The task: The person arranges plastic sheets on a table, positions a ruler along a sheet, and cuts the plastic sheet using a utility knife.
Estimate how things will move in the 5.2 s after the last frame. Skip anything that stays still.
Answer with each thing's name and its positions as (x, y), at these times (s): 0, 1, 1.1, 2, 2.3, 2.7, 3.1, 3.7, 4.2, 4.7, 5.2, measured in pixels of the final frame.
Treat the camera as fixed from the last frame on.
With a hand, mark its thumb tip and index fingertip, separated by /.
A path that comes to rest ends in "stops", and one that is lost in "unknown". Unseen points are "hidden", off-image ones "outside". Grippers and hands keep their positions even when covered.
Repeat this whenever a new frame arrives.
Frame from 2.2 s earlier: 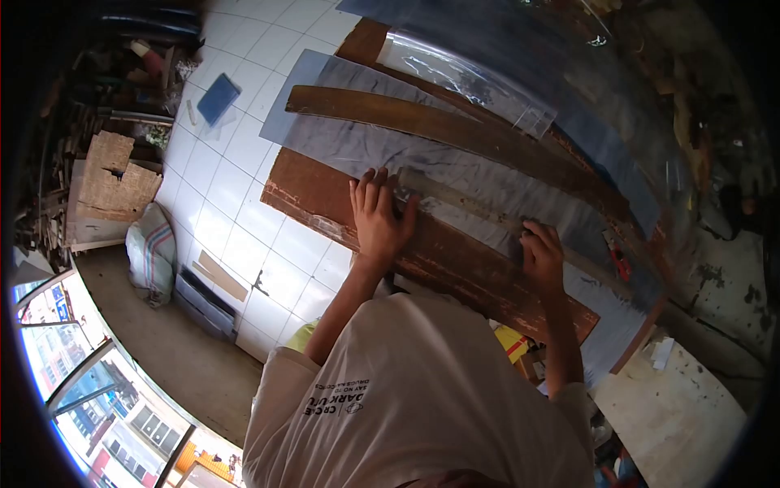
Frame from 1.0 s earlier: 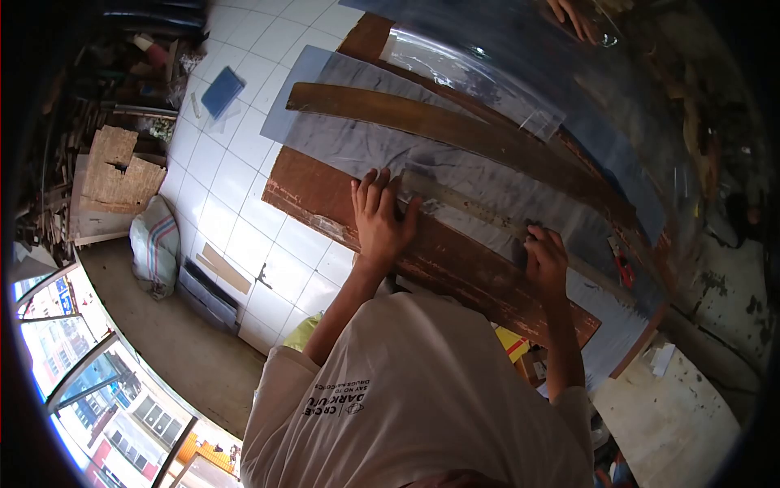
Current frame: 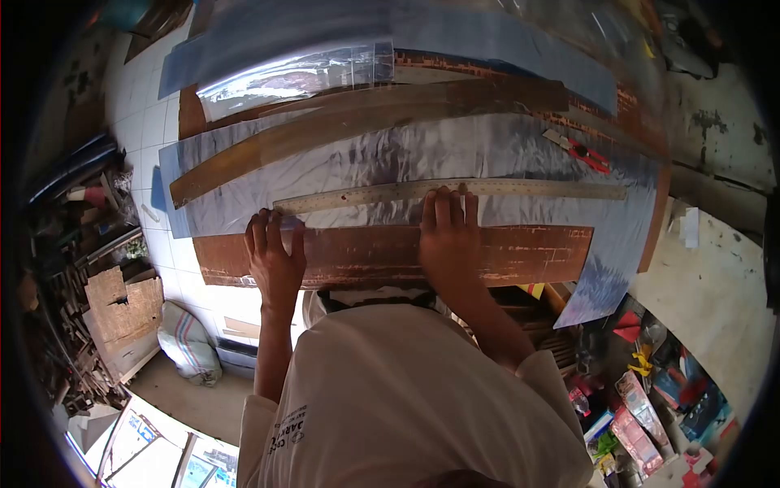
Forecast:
long steel ruler: (453, 187) (453, 173) (452, 172) (487, 152) (508, 155) (535, 176) (551, 208) (546, 223) (535, 214) (537, 211) (534, 201)
small clear plastic sheet: (292, 254) (292, 254) (292, 254) (292, 254) (296, 247) (289, 252) (250, 200) (283, 146) (280, 56) (311, 79) hidden
left hand: (296, 230)/(278, 213) (299, 242)/(272, 221) (303, 242)/(273, 221) (309, 226)/(253, 207) (282, 254)/(264, 229) (223, 306)/(213, 278) (152, 239)/(162, 203) (241, 66)/(248, 60) outside (305, 70)/(313, 28) (339, 150)/(333, 104)
right hand: (432, 221)/(437, 194) (518, 214)/(512, 185) (521, 210)/(515, 183) (575, 227)/(583, 209) (585, 240)/(595, 221) (610, 261)/(621, 246) (612, 297)/(625, 287) (602, 309)/(615, 298) (593, 299)/(603, 288) (596, 295)/(608, 281) (592, 283)/(604, 268)

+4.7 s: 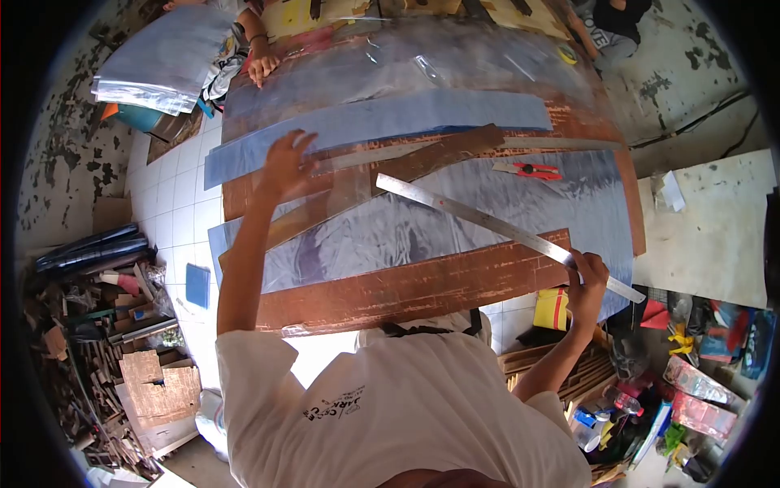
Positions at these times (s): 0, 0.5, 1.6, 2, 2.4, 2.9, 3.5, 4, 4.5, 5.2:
long steel ruler: (512, 232) (506, 225) (473, 192) (439, 133) (433, 132) (425, 131) stops
long wooden slat: (361, 184) (361, 184) (361, 184) (361, 184) (361, 184) (361, 184) (361, 184) (361, 184) (361, 184) (372, 167)
L-shaped bluish plastic sheet: (448, 217) (448, 217) (448, 217) (448, 217) (448, 217) (448, 217) (464, 192) (454, 197) (437, 195) (452, 196)
left hand: (314, 163)/(314, 134) (346, 216)/(337, 185) (339, 261)/(328, 249) (351, 268)/(337, 253) (351, 267)/(336, 253) (352, 265)/(337, 254) (448, 303)/(437, 296) (447, 310)/(441, 301) (354, 274)/(318, 278) (315, 210)/(318, 190)
right hand: (570, 268)/(572, 251) (562, 260)/(563, 242) (544, 202)/(537, 180) (505, 140)/(495, 121) (509, 136)/(504, 113) (603, 303)/(614, 299) (630, 255)/(624, 262) (629, 256)/(623, 257) (621, 258)/(616, 257) (622, 257)/(616, 260)

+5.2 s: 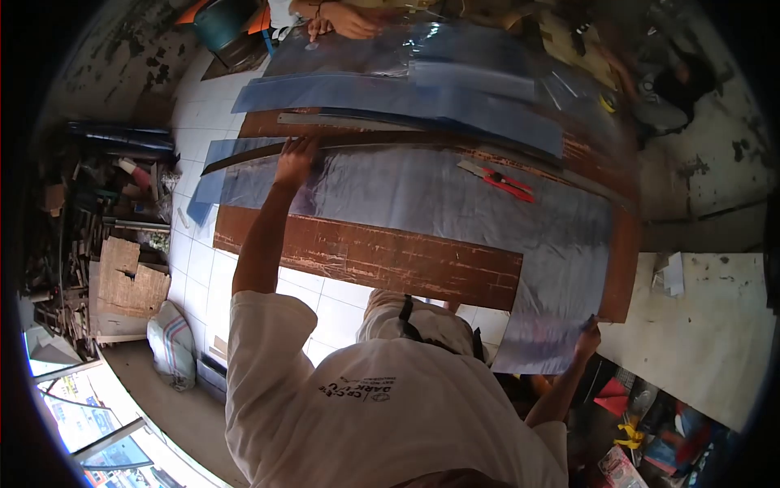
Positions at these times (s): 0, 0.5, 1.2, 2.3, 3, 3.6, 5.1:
long wooden slat: (378, 138) (392, 135) (400, 131) (394, 119) stops
red utility knife: (498, 182) (498, 182) (498, 182) (493, 178) (519, 216) (619, 264) (619, 264)
L-shaped bluish plastic sheet: (448, 198) (459, 202) (463, 206) (466, 201) (508, 191) (471, 192) (457, 190)
left hand: (309, 152)/(317, 136) (336, 130)/(342, 124) (385, 127)/(393, 118) (482, 184)/(495, 167) (546, 241)/(565, 235) (626, 426)/(641, 431) (511, 352)/(503, 343)
right hand: (595, 316)/(590, 319) (597, 317)/(592, 320) (597, 316)/(590, 322) (597, 316)/(588, 319) (605, 318)/(607, 310) (626, 275)/(623, 267) (588, 310)/(584, 315)

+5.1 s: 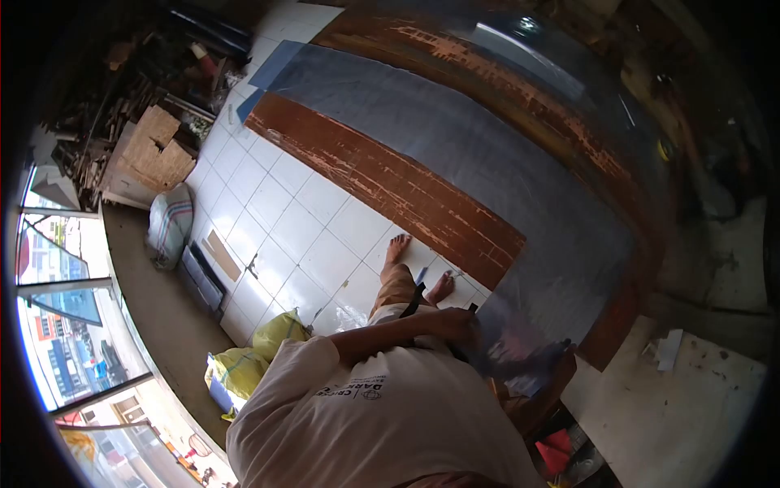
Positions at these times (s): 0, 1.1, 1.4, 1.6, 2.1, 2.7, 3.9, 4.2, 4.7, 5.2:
L-shaped bluish plastic sheet: (490, 167) (448, 137) (417, 123) (398, 115) (379, 103) stops
left hand: (475, 336)/(471, 327) (418, 302)/(428, 278) (388, 279)/(391, 277) (365, 262)/(368, 260) (330, 228)/(333, 228) (287, 134)/(292, 138) (276, 102)/(266, 111) (268, 118)/(267, 131) (272, 117)/(268, 130) (277, 86)/(279, 96)
right hand: (571, 342)/(564, 347) (531, 319)/(525, 333) (497, 299)/(498, 317) (476, 284)/(482, 294) (435, 250)/(439, 270) (438, 252)/(433, 270) (442, 260)/(439, 281) (444, 259)/(445, 281) (441, 258)/(438, 278) (444, 261)/(439, 279)

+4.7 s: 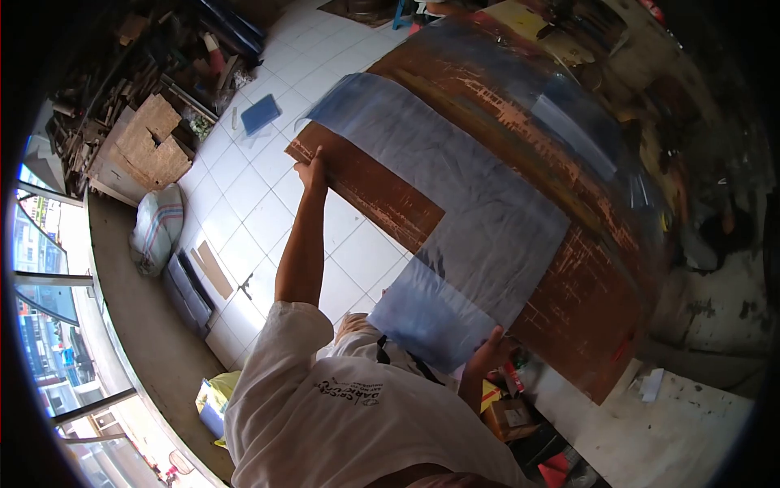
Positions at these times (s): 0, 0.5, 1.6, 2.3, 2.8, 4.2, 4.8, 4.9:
L-shaped bluish plastic sheet: (457, 172) (456, 169) (476, 182) (481, 207) (483, 209) (485, 207) (485, 195) (485, 194)
left hand: (319, 147)/(306, 158) (327, 112)/(323, 122) (361, 114)/(345, 99) (327, 154)/(299, 155) (329, 181)/(306, 180) (427, 329)/(430, 324) (426, 317)/(426, 311) (426, 317)/(425, 312)
right hand: (501, 325)/(491, 339) (500, 326)/(489, 338) (512, 351)/(499, 357) (521, 357)/(508, 370) (523, 357)/(511, 369) (523, 356)/(519, 356) (526, 345)/(520, 346) (526, 345)/(521, 346)

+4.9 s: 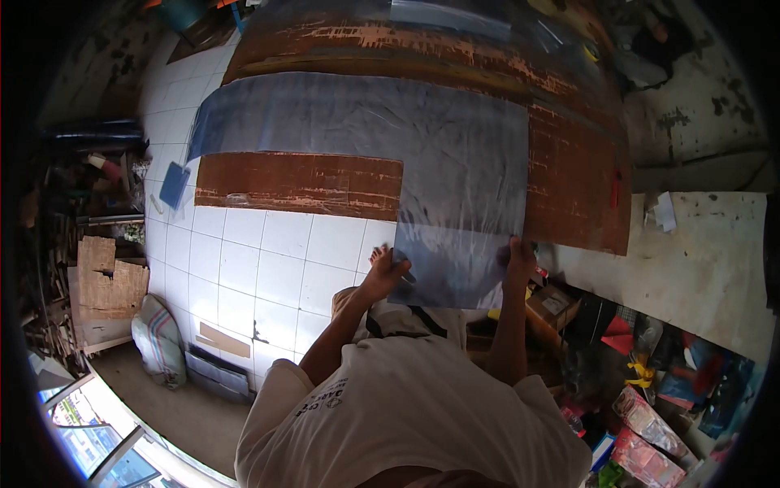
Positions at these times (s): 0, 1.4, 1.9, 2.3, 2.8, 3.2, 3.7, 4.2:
L-shaped bluish plastic sheet: (396, 120) (393, 120) (402, 123) (399, 124) (366, 128) stops
left hand: (405, 265)/(401, 261) (396, 284)/(392, 257) (408, 283)/(403, 258) (491, 188)/(478, 163) (489, 183)/(474, 156) stops
right hand: (516, 238)/(512, 240) (516, 236)/(509, 234) (523, 243)/(519, 239) (526, 243)/(521, 239) (528, 263)/(531, 266) (530, 103)/(528, 91) (505, 94)/(496, 73) (520, 90)/(507, 60)

